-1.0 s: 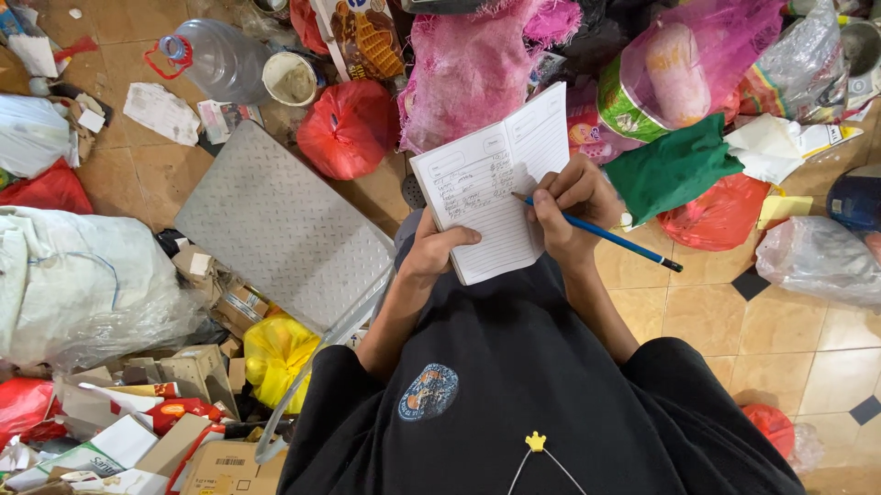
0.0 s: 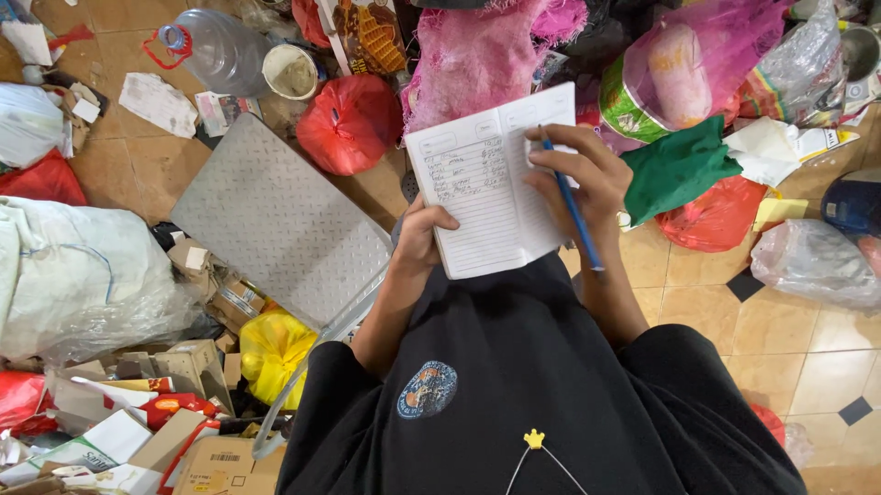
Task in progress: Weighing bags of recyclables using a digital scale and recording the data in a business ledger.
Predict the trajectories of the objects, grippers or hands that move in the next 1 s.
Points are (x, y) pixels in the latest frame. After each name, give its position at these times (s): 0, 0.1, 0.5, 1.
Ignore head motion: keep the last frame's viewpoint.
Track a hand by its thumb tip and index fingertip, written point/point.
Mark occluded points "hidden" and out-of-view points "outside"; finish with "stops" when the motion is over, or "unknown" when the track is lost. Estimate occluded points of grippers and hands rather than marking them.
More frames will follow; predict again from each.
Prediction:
white lined ledger notebook: (498, 184) (497, 190) (453, 184) (422, 193)
blue pen: (571, 203) (551, 203) (469, 181) (426, 187)
left hand: (450, 224)/(462, 183) (441, 219)/(461, 180) (389, 170)/(428, 152) (365, 157)/(411, 148)
right hand: (526, 173)/(542, 154) (508, 160)/(520, 144) (462, 154)/(439, 113) (430, 163)/(398, 130)

